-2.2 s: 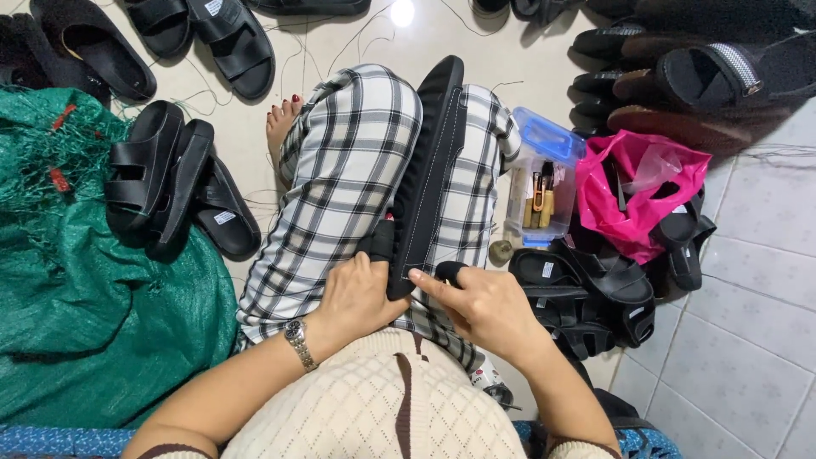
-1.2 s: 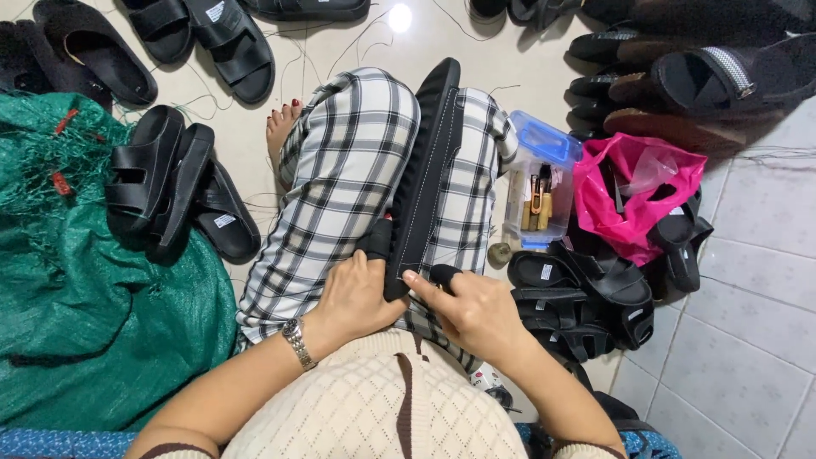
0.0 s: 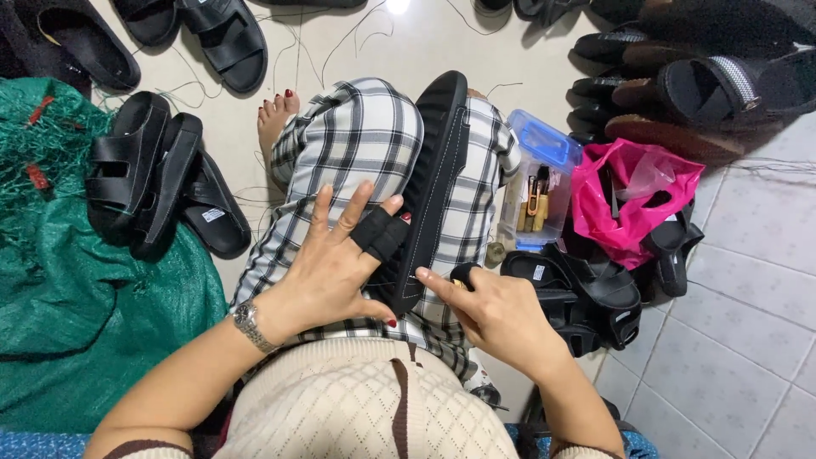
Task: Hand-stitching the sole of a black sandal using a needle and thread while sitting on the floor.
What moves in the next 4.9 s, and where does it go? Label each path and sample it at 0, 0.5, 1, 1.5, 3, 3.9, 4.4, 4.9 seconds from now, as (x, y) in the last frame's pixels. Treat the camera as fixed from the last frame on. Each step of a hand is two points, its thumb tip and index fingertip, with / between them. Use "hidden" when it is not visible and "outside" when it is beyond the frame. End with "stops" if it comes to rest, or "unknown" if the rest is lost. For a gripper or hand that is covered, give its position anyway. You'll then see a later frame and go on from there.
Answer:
wooden-handled stitching awl: (456, 283) (443, 283) (413, 275) (414, 279) (483, 297) (476, 286) (499, 255) (562, 239)
thin stitching thread: (386, 286) (385, 277) (384, 269) (388, 273) (422, 289) (415, 278) (416, 277) (409, 272)
left hand: (390, 321)/(404, 218) (387, 306)/(400, 235) (396, 318)/(390, 235) (371, 291)/(375, 277) (412, 315)/(395, 239) (370, 295)/(342, 301) (378, 304)/(342, 317) (214, 250)/(172, 263)
right hand: (454, 295)/(420, 271) (450, 305)/(415, 268) (433, 295)/(421, 269) (429, 294)/(425, 277) (466, 317)/(471, 320) (470, 285)/(472, 256) (471, 257)/(471, 264) (541, 238)/(551, 214)

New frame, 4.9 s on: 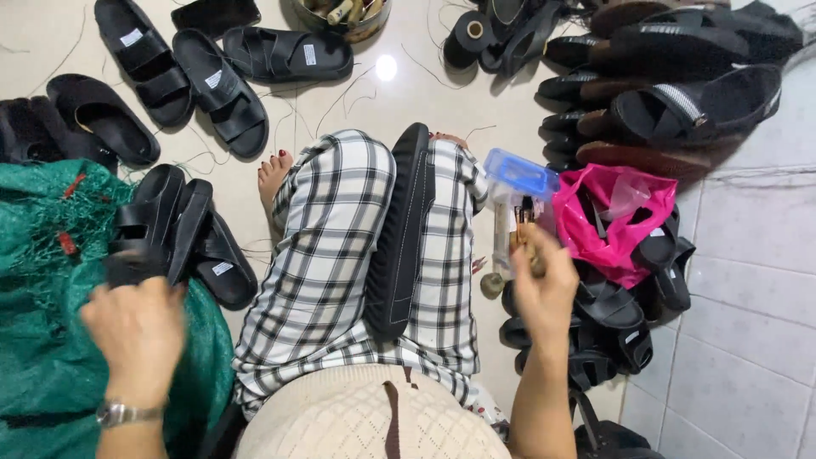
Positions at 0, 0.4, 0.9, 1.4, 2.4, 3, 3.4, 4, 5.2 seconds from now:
wooden-handled stitching awl: (530, 255) (431, 364) (421, 361) (432, 335) (433, 306) (439, 303) (423, 306) (412, 298) (453, 326)
thin stitching thread: (395, 300) hidden hidden hidden (396, 316) (394, 319) (389, 315) (381, 307) (398, 308)
left hand: (213, 296)/(175, 311) (386, 390)/(382, 416) (385, 435)/(402, 423) (415, 398)/(413, 272) (374, 347)/(382, 245) (377, 339)/(386, 247) (385, 339)/(388, 258) (371, 330)/(352, 313) (386, 346)/(359, 272)
right hand: (511, 256)/(517, 233) (404, 375)/(388, 364) (402, 367)/(400, 359) (409, 316)/(407, 305) (440, 319)/(413, 289) (443, 318)/(408, 290) (431, 323)/(407, 297) (425, 314)/(416, 293) (423, 334)/(424, 305)

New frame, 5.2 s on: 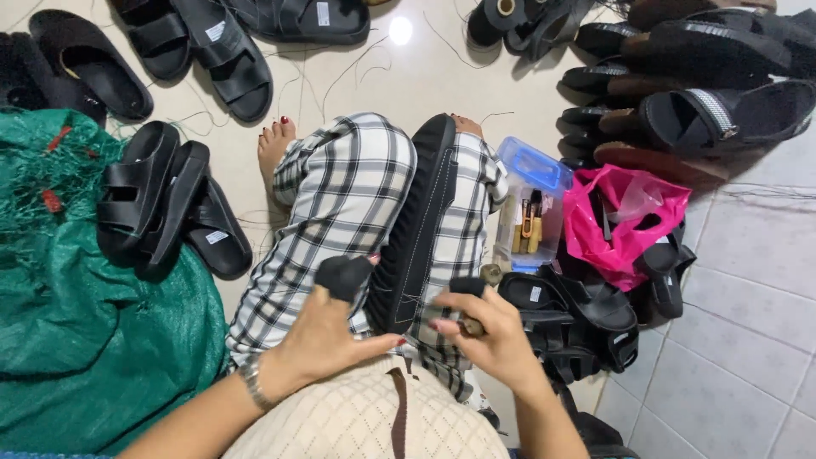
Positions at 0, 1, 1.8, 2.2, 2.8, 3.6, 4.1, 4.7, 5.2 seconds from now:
wooden-handled stitching awl: (467, 326) (689, 313) (487, 277) (530, 251) (454, 293) (434, 291) (425, 293) (438, 307) (474, 309)
thin stitching thread: (411, 302) (583, 281) (419, 293) (408, 292) (399, 291) (399, 293) (399, 295) (411, 295) (418, 300)
left hand: (395, 340)/(373, 262) (240, 244)/(223, 251) (385, 313)/(345, 320) (241, 285)/(230, 293) (384, 331)/(403, 230) (396, 329)/(410, 241) (367, 326)/(389, 303) (402, 329)/(381, 299) (409, 347)/(398, 265)
right hand: (435, 331)/(438, 302) (667, 285)/(676, 280) (457, 273)/(454, 279) (504, 256)/(511, 226) (455, 307)/(425, 283) (439, 303)/(415, 285) (449, 313)/(440, 293) (472, 340)/(440, 295) (448, 323)/(451, 322)

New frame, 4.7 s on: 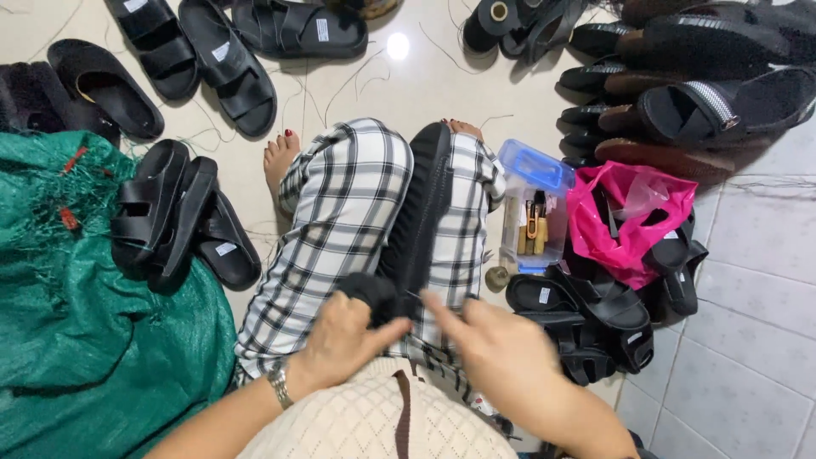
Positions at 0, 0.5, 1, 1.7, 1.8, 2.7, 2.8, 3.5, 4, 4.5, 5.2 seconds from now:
black sandal with white stitching: (416, 227) (411, 230) (416, 230) (412, 227) (411, 227) (411, 234) (411, 234) (411, 234) (410, 238) (405, 254) (415, 259)
wooden-handled stitching awl: (433, 306) (469, 307) (428, 317) (453, 311) (445, 317) (496, 289) (452, 307) (478, 265) (414, 257) (413, 265) (449, 300)
thin stitching thread: (408, 295) (414, 299) (405, 291) (415, 296) (415, 296) (391, 284) (408, 294) (419, 290) hidden hidden hidden
left hand: (399, 329)/(378, 299) (407, 347)/(393, 265) (371, 311)/(380, 281) (403, 337)/(390, 269) (404, 335)/(385, 263) (290, 268)/(278, 256) (361, 310)/(332, 310) (360, 346)/(333, 361) (410, 332)/(375, 253) (401, 333)/(373, 308) (410, 341)/(379, 322)
right hand: (469, 338)/(434, 293) (444, 321)/(446, 320) (443, 295)/(439, 277) (447, 307)/(440, 294) (454, 309)/(442, 300) (497, 290)/(497, 256) (437, 308)/(436, 276) (449, 258)/(451, 262) (382, 250)/(440, 183) (396, 267)/(446, 196) (431, 310)/(443, 252)

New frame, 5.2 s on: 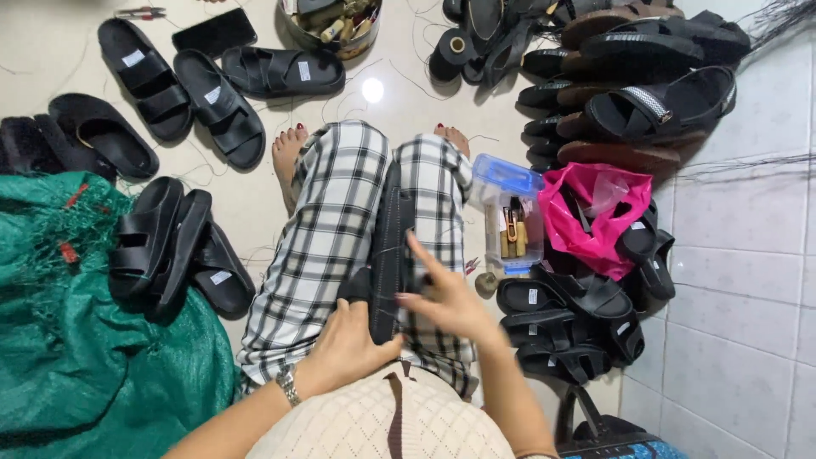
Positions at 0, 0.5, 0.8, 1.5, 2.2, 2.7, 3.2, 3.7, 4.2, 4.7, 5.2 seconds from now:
black sandal with white stitching: (390, 252) (386, 257) (372, 263) (376, 265) (380, 259) (381, 262) (381, 262) (376, 265) (380, 259) stops
wooden-handled stitching awl: (425, 289) (447, 272) (536, 279) (413, 310) (408, 309) (384, 308) (386, 310) (450, 335) (423, 336) (532, 295) (437, 328)
thin stitching thread: hidden (384, 287) (376, 296) (357, 319) (359, 315) (360, 313) (366, 312) (389, 315) (392, 322) (367, 304) (388, 318)
left hand: (394, 337)/(363, 324) (391, 353)/(353, 320) (260, 294)/(254, 283) (353, 359)/(361, 255) (363, 353)/(369, 261) (366, 341)/(351, 284) (357, 325)/(358, 310) (366, 347)/(341, 288) (384, 348)/(362, 274) (319, 304)/(313, 310) (339, 354)/(320, 356)
right hand: (410, 301)/(416, 246) (437, 268)/(446, 243) (527, 295)/(528, 264) (416, 330)/(380, 305) (419, 330)/(384, 301) (397, 321)/(388, 302) (399, 316)/(397, 309) (439, 339)/(424, 304) (423, 342)/(425, 339) (521, 269)/(520, 267) (419, 334)/(418, 326)

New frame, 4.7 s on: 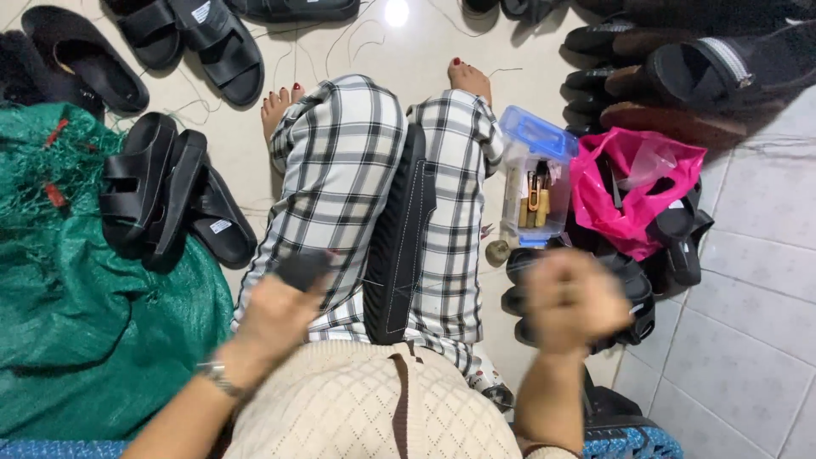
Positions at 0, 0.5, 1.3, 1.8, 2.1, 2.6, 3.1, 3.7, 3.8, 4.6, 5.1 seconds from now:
wooden-handled stitching awl: (565, 293) (456, 320) (512, 271) (439, 288) (442, 289) (414, 294) (405, 288) (468, 331) (449, 308) (416, 307) (408, 310)
thin stitching thread: (381, 286) (402, 304) (396, 297) (381, 292) (381, 293) (380, 288) (378, 284) (372, 290) (395, 286) stops
left hand: (330, 280)/(323, 285) (348, 338)/(328, 336) (229, 244)/(200, 253) (372, 328)/(382, 229) (380, 329)/(390, 231) (379, 331)/(389, 238) (370, 300)/(372, 282) (373, 321)/(357, 262) (382, 324)/(358, 260) (369, 282)/(364, 265) (368, 285)/(367, 264)
right hand: (555, 263)/(555, 261) (435, 326)/(435, 317) (506, 268)/(495, 236) (439, 306)/(411, 282) (447, 309)/(411, 281) (416, 298)/(401, 286) (421, 303)/(421, 293) (443, 340)/(445, 283) (422, 308)/(418, 294) (430, 293)/(435, 294) (425, 284)/(421, 284)

